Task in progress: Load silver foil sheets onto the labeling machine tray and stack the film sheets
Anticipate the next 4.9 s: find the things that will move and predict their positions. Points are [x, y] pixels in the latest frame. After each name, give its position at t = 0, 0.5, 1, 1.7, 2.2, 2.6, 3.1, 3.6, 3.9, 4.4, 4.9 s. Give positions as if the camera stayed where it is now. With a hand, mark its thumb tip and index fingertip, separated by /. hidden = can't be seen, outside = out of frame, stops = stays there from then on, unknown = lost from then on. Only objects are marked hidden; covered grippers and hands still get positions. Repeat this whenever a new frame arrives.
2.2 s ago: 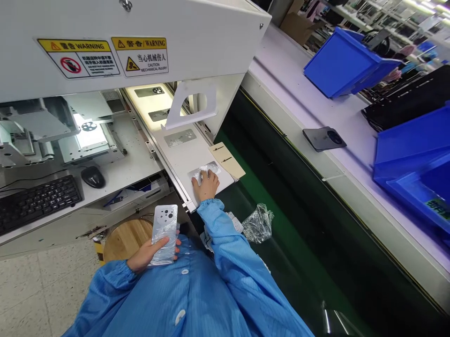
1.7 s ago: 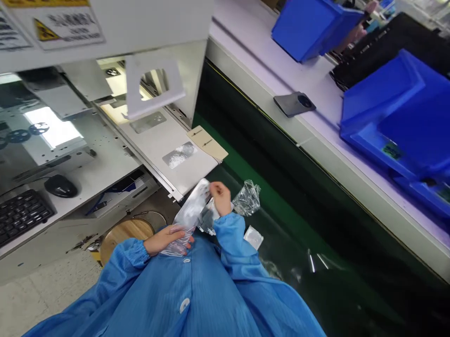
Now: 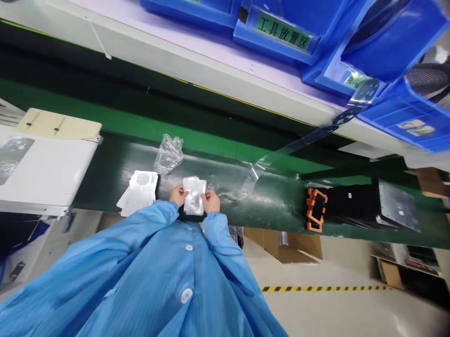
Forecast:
silver foil sheet: hidden hidden hidden [49, 166] [33, 169] [24, 164] [10, 163] outside stops
white film sheet: hidden hidden hidden [72, 245] [41, 264] [38, 261] [42, 257] [86, 220] [123, 198] [137, 189] [141, 190]
clear plastic sleeve: [193, 197] [183, 207] [164, 222] [38, 262] outside outside outside [63, 230] [100, 231] [69, 233] [140, 221]
right hand: [203, 195]/[204, 193] [191, 197]/[192, 196] [170, 209]/[173, 206] [46, 137]/[60, 141] [30, 157]/[34, 146] [24, 178]/[29, 165] [12, 179]/[14, 167] [44, 192]/[58, 197] [112, 172]/[117, 170] [145, 168]/[143, 168] [148, 206]/[150, 199]

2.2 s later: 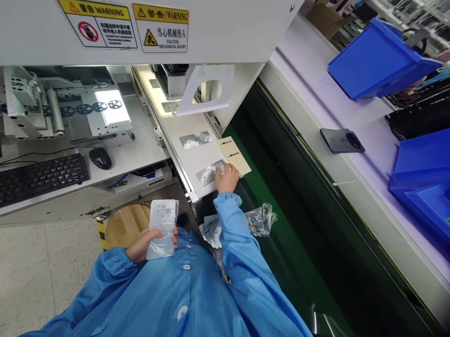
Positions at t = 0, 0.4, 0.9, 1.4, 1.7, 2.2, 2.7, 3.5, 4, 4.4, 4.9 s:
silver foil sheet: [211, 173] [211, 168] [213, 167] [220, 168] stops
white film sheet: [162, 227] [164, 224] [166, 222] [209, 234] [237, 245] [222, 225] stops
clear plastic sleeve: [162, 230] [165, 226] [168, 224] [210, 239] [223, 265] [204, 238] [221, 266] hidden hidden hidden hidden
clear plastic sleeve: hidden hidden hidden hidden hidden hidden hidden [245, 271] [242, 262] [257, 280] [247, 294]
stack of sleeved sheets: [256, 276] [256, 276] [256, 276] [256, 276] [256, 276] [256, 276] [256, 276] [250, 281] [252, 284] [257, 280] [257, 280]
left hand: [166, 236]/[176, 231] [170, 232]/[178, 228] [173, 230]/[180, 227] [209, 252]/[216, 255] [221, 276]/[225, 281] [208, 249]/[211, 245] [225, 275]/[227, 269] [245, 268]/[243, 258] [242, 259]/[244, 252] [263, 275]/[259, 267] [246, 297]/[244, 288]
right hand: [218, 169]/[223, 163] [202, 172]/[208, 166] [202, 171]/[207, 165] [233, 216]/[228, 219] [271, 242]/[267, 237] [247, 224]/[244, 220] [234, 261]/[234, 252] [251, 288]/[255, 291] [260, 301]/[260, 301] [268, 295]/[264, 294] [254, 301]/[248, 301]

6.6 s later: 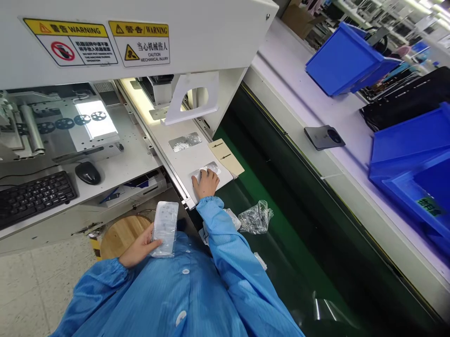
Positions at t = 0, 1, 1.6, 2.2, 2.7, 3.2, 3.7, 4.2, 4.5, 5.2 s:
silver foil sheet: hidden hidden hidden hidden hidden hidden hidden hidden [223, 191] [204, 175]
white film sheet: [165, 227] [208, 233] [220, 228] [220, 228] [220, 228] [220, 228] [220, 228] [220, 228] [220, 228] hidden
white film sheet: hidden hidden hidden hidden hidden hidden hidden hidden [189, 237] [171, 226]
clear plastic sleeve: [165, 230] [206, 248] [209, 243] outside hidden hidden hidden hidden hidden hidden
clear plastic sleeve: hidden hidden hidden hidden [247, 266] [263, 280] [245, 287] [252, 279] [188, 240] [171, 228]
stack of sleeved sheets: [259, 261] [259, 261] [259, 261] [258, 282] [251, 279] [260, 273] stops
left hand: [164, 238]/[166, 222] [204, 257]/[209, 237] [210, 256]/[210, 239] [251, 279]/[249, 270] [250, 262]/[246, 254] [270, 277]/[261, 268] [247, 291]/[245, 282] [243, 291]/[245, 272] [190, 251]/[186, 233] [170, 235]/[168, 223]
right hand: [194, 176]/[200, 171] [236, 223]/[234, 223] [243, 229]/[246, 224] outside [255, 280]/[260, 284] [268, 284]/[269, 286] [249, 293]/[244, 293] [273, 259]/[272, 261] [244, 183]/[243, 186] [220, 167]/[221, 170]

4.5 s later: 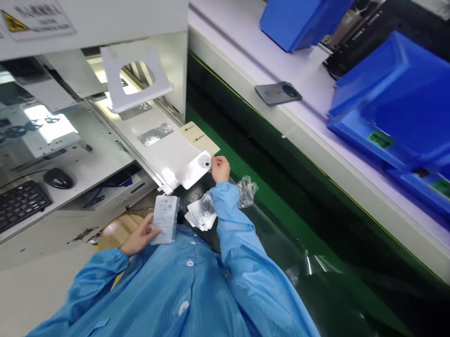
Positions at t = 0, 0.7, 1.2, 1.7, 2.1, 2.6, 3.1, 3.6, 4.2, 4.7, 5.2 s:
silver foil sheet: [195, 169] [177, 159] [169, 152] [169, 152] [169, 151] [167, 148] [163, 146] [168, 144] stops
white film sheet: [165, 218] [153, 215] [158, 215] [154, 216] [174, 213] [164, 216] [163, 214] [192, 218] [209, 205] [206, 208] [206, 208]
clear plastic sleeve: [164, 221] [148, 213] [154, 214] [150, 216] [171, 214] [159, 217] [158, 216] [187, 223] [185, 231] [214, 256] [251, 314]
left hand: [165, 229]/[164, 216] [145, 219]/[146, 210] [151, 219]/[152, 210] [147, 221]/[148, 211] [168, 219]/[172, 207] [156, 224]/[159, 211] [155, 221]/[158, 210] [184, 227]/[190, 215] [179, 245]/[186, 231] [211, 253]/[216, 246] [238, 247]/[239, 243]
right hand: [215, 158]/[215, 161] [191, 148]/[194, 151] [169, 166]/[172, 161] [166, 164]/[169, 161] [179, 188]/[178, 189] [165, 166]/[165, 157] [162, 164]/[162, 154] [203, 201]/[202, 204] [225, 197]/[227, 198] [221, 253]/[220, 248] [248, 307]/[248, 311]

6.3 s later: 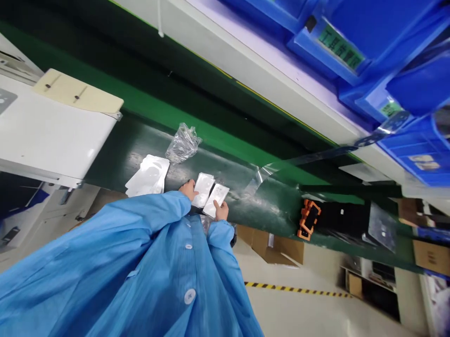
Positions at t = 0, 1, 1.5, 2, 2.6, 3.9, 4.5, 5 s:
silver foil sheet: hidden hidden hidden hidden [39, 137] [2, 117] stops
white film sheet: hidden hidden hidden hidden [61, 221] [141, 169] [150, 177] [151, 179]
clear plastic sleeve: [202, 190] [167, 207] [133, 211] [59, 205] [12, 243] [92, 205] [101, 203] [211, 232]
stack of sleeved sheets: [216, 200] [201, 195] [201, 195] [201, 195] hidden hidden hidden [202, 190]
left hand: [198, 194]/[196, 187] [165, 216]/[167, 210] [136, 217]/[153, 214] [66, 222]/[92, 212] [10, 244]/[47, 231] [90, 218]/[104, 214] [107, 203]/[117, 195] [198, 197]/[193, 186]
right hand: [214, 201]/[217, 203] [172, 204]/[173, 204] [139, 188]/[145, 189] [47, 178]/[67, 176] [38, 115]/[49, 107] [125, 153]/[132, 155] [141, 169]/[144, 160] [207, 226]/[205, 228]

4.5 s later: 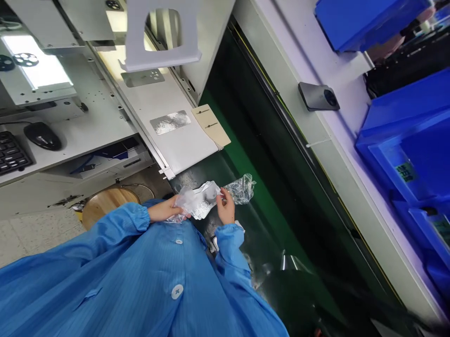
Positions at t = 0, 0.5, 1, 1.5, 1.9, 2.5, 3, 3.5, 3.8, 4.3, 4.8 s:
silver foil sheet: hidden hidden hidden hidden hidden hidden hidden [196, 152] [183, 140] [186, 138] [186, 138]
white film sheet: hidden hidden hidden hidden hidden hidden hidden [158, 205] [145, 202] [210, 184] [203, 197]
clear plastic sleeve: [180, 207] [220, 288] hidden hidden hidden hidden hidden hidden hidden hidden hidden
clear plastic sleeve: hidden hidden [230, 237] [229, 243] [231, 247] [226, 251] [230, 245] [155, 211] [142, 207] [167, 195] [189, 185]
left hand: [189, 212]/[189, 205] [229, 244]/[227, 230] [224, 237]/[224, 228] [232, 250]/[228, 239] [234, 252]/[229, 240] [229, 247]/[226, 245] [224, 261]/[230, 251] [159, 220]/[161, 223] [145, 216]/[149, 220] [165, 206]/[168, 205] [193, 198]/[191, 197]
right hand: [215, 197]/[218, 189] [220, 279]/[216, 279] [236, 264]/[235, 261] [238, 240]/[238, 236] [244, 249]/[236, 246] [230, 255]/[227, 249] [250, 239]/[245, 237] [218, 142]/[216, 143] [204, 131]/[203, 133] [229, 172]/[229, 175] [222, 192]/[221, 191]

